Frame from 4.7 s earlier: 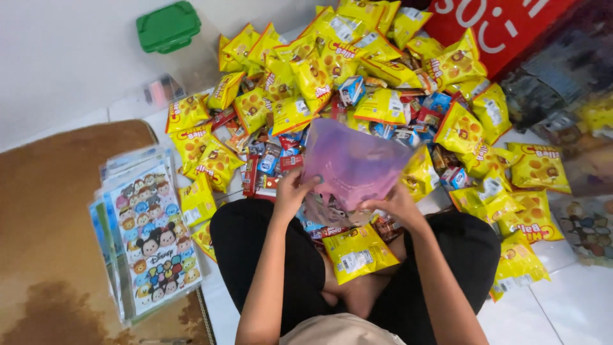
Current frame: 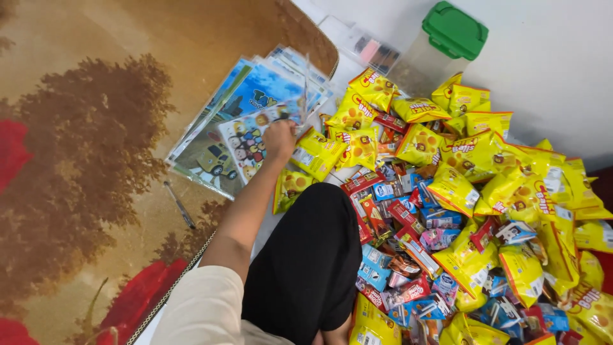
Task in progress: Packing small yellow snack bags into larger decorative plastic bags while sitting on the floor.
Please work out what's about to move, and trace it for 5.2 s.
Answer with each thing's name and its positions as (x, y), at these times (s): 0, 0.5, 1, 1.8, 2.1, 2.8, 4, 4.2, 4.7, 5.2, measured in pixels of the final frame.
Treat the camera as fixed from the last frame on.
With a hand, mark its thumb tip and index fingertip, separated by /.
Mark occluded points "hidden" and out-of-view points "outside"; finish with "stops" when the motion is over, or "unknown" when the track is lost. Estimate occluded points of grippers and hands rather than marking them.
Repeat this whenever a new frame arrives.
Disney Tsum Tsum plastic bag: (257, 139) (458, 220) (405, 284) (446, 283) (447, 287) (458, 297) (441, 283) (442, 281) stops
left hand: (293, 130)/(297, 130) (428, 258)/(421, 262) (396, 286)/(391, 285) (380, 261)/(393, 257) (395, 280)/(394, 270) (426, 319)/(428, 313) (381, 221)/(385, 215) (377, 207)/(392, 198) (378, 223)/(399, 200) (398, 210)/(394, 209)

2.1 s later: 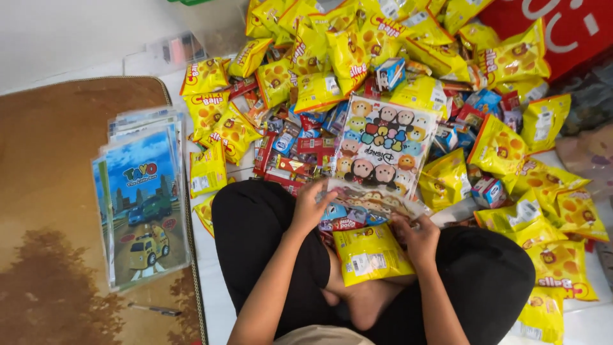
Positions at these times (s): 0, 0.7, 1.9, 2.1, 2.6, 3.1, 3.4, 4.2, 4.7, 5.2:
Disney Tsum Tsum plastic bag: (381, 156) (381, 159) (371, 160) (369, 158) (370, 159) (368, 157) (364, 155) (372, 149) stops
small blue milk carton: hidden hidden (278, 131) (278, 131) (278, 133) (278, 135) (294, 150) (354, 191) (364, 199) (346, 193)
left hand: (338, 192)/(335, 185) (356, 203)/(358, 196) (296, 160)/(296, 152) (292, 151)/(296, 133) (309, 160)/(305, 129) (288, 143)/(285, 146) (296, 159)/(290, 147) (361, 196)/(350, 174) (367, 207)/(357, 188) (348, 198)/(349, 184)
right hand: (390, 219)/(403, 222) (374, 213)/(388, 210) (392, 233)/(390, 208) (390, 232)/(386, 209) (385, 221)/(392, 216) (387, 215)/(388, 213) (378, 207)/(381, 205) (381, 195)/(381, 189) (378, 208)/(377, 186) (384, 205)/(377, 182)

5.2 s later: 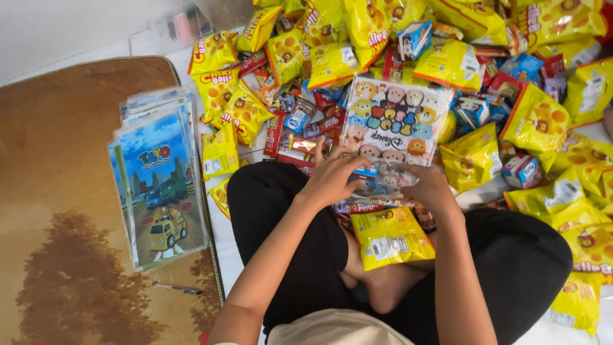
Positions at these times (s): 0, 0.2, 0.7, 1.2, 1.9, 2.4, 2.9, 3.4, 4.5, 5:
small blue milk carton: (364, 177) (361, 179) (359, 189) stops
long orange snack bar: (302, 146) (302, 146) (318, 146) (341, 148) hidden hidden hidden hidden hidden hidden
red wafer packet: (324, 126) (324, 126) (324, 126) (324, 126) (324, 126) (329, 121) (320, 108) hidden hidden hidden
left hand: (366, 183)/(367, 168) (359, 169)/(357, 164) (312, 146)/(313, 141) (344, 159)/(340, 144) (383, 181)/(386, 176) (317, 138)/(315, 121) (308, 119)/(310, 108) (391, 182)/(386, 188) (331, 137)/(330, 124) (320, 123)/(326, 122)
right hand: (405, 190)/(397, 165) (404, 192)/(397, 168) (401, 192)/(396, 167) (401, 191)/(396, 167) (399, 191)/(394, 168) (400, 194)/(394, 170) (400, 192)/(397, 168) (401, 195)/(407, 173) (398, 197)/(394, 173) (407, 202)/(404, 178)

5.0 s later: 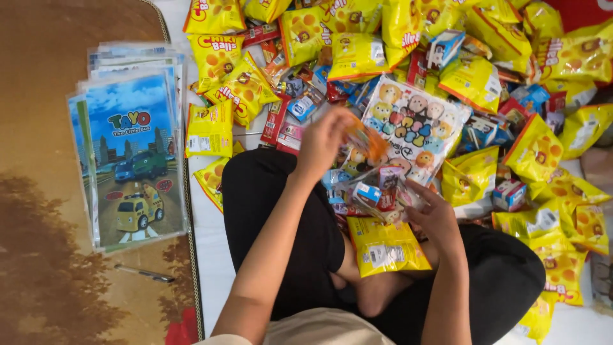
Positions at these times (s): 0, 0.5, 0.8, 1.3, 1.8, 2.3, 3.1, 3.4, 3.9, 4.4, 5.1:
Disney Tsum Tsum plastic bag: (410, 141) (402, 136) (403, 138) (402, 136) (400, 135) (401, 136) (405, 136) (407, 139) (409, 138) (413, 144) (431, 168)
small orange snack packet: (367, 141) (384, 182) (393, 202) (393, 202) (393, 202) (393, 202) hidden hidden hidden hidden hidden
small pink candy packet: (292, 133) (292, 133) (292, 133) (292, 133) (292, 133) hidden hidden (330, 133) (416, 186) hidden hidden
left hand: (349, 120)/(353, 119) (407, 201)/(411, 190) (333, 125)/(336, 125) (321, 132)/(344, 116) (321, 131)/(332, 119) (313, 127)/(316, 120) (306, 133)/(310, 134) (323, 136)/(326, 131) (400, 186)/(411, 184) (383, 175)/(394, 175) (368, 175)/(372, 171)
right hand: (411, 212)/(411, 186) (404, 209)/(409, 182) (409, 211)/(412, 183) (405, 211)/(407, 184) (403, 211)/(406, 184) (409, 211)/(410, 186) (393, 204)/(391, 175) (406, 208)/(400, 191) (407, 214)/(410, 194) (409, 218)/(412, 203) (479, 218)/(496, 200)

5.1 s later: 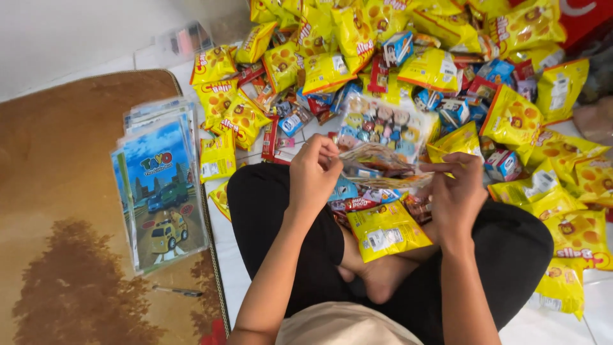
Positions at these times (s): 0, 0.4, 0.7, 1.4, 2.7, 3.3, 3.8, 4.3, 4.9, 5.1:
Disney Tsum Tsum plastic bag: (383, 144) (385, 154) (384, 151) (375, 119) (394, 111) (371, 110) (411, 125) (388, 100) (358, 86) (359, 81)
left hand: (332, 160)/(332, 154) (322, 129)/(317, 130) (306, 132)/(296, 139) (335, 101)/(317, 94) (366, 180)/(359, 160) (366, 193)/(359, 152) (366, 191)/(364, 161) (361, 178)/(358, 161) (340, 178)/(339, 159) (364, 185)/(354, 186)
right hand: (441, 181)/(448, 161) (483, 139)/(506, 135) (515, 143)/(540, 138) (432, 89)/(458, 53) (372, 183)/(388, 168) (377, 180)/(391, 159) (366, 190)/(374, 166) (377, 169)/(388, 154) (369, 179)/(379, 152) (380, 155)/(390, 132)

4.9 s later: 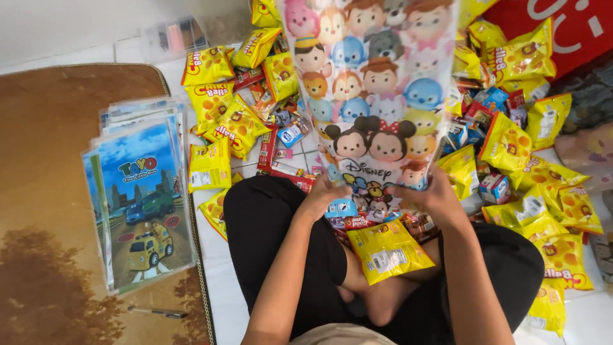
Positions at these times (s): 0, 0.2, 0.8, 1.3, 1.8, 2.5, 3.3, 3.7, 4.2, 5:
Disney Tsum Tsum plastic bag: (374, 101) (382, 98) (378, 94) (410, 84) (445, 72) (440, 81) (410, 120) (402, 133) (400, 137) (412, 137)
left hand: (345, 192)/(343, 172) (376, 203)/(364, 203) (367, 195)/(363, 197) (363, 171)/(357, 142) (387, 175)/(367, 116) (378, 160)/(378, 161) (368, 192)/(356, 171) (350, 185)/(360, 165) (381, 188)/(363, 152) (384, 182)/(366, 140)
right hand: (386, 199)/(395, 171) (401, 176)/(411, 153) (410, 172)/(419, 146) (421, 152)/(428, 138) (448, 124)/(462, 126) (431, 142)/(439, 132) (417, 172)/(427, 159) (414, 180)/(421, 162) (411, 179)/(422, 157) (396, 177)/(405, 167)

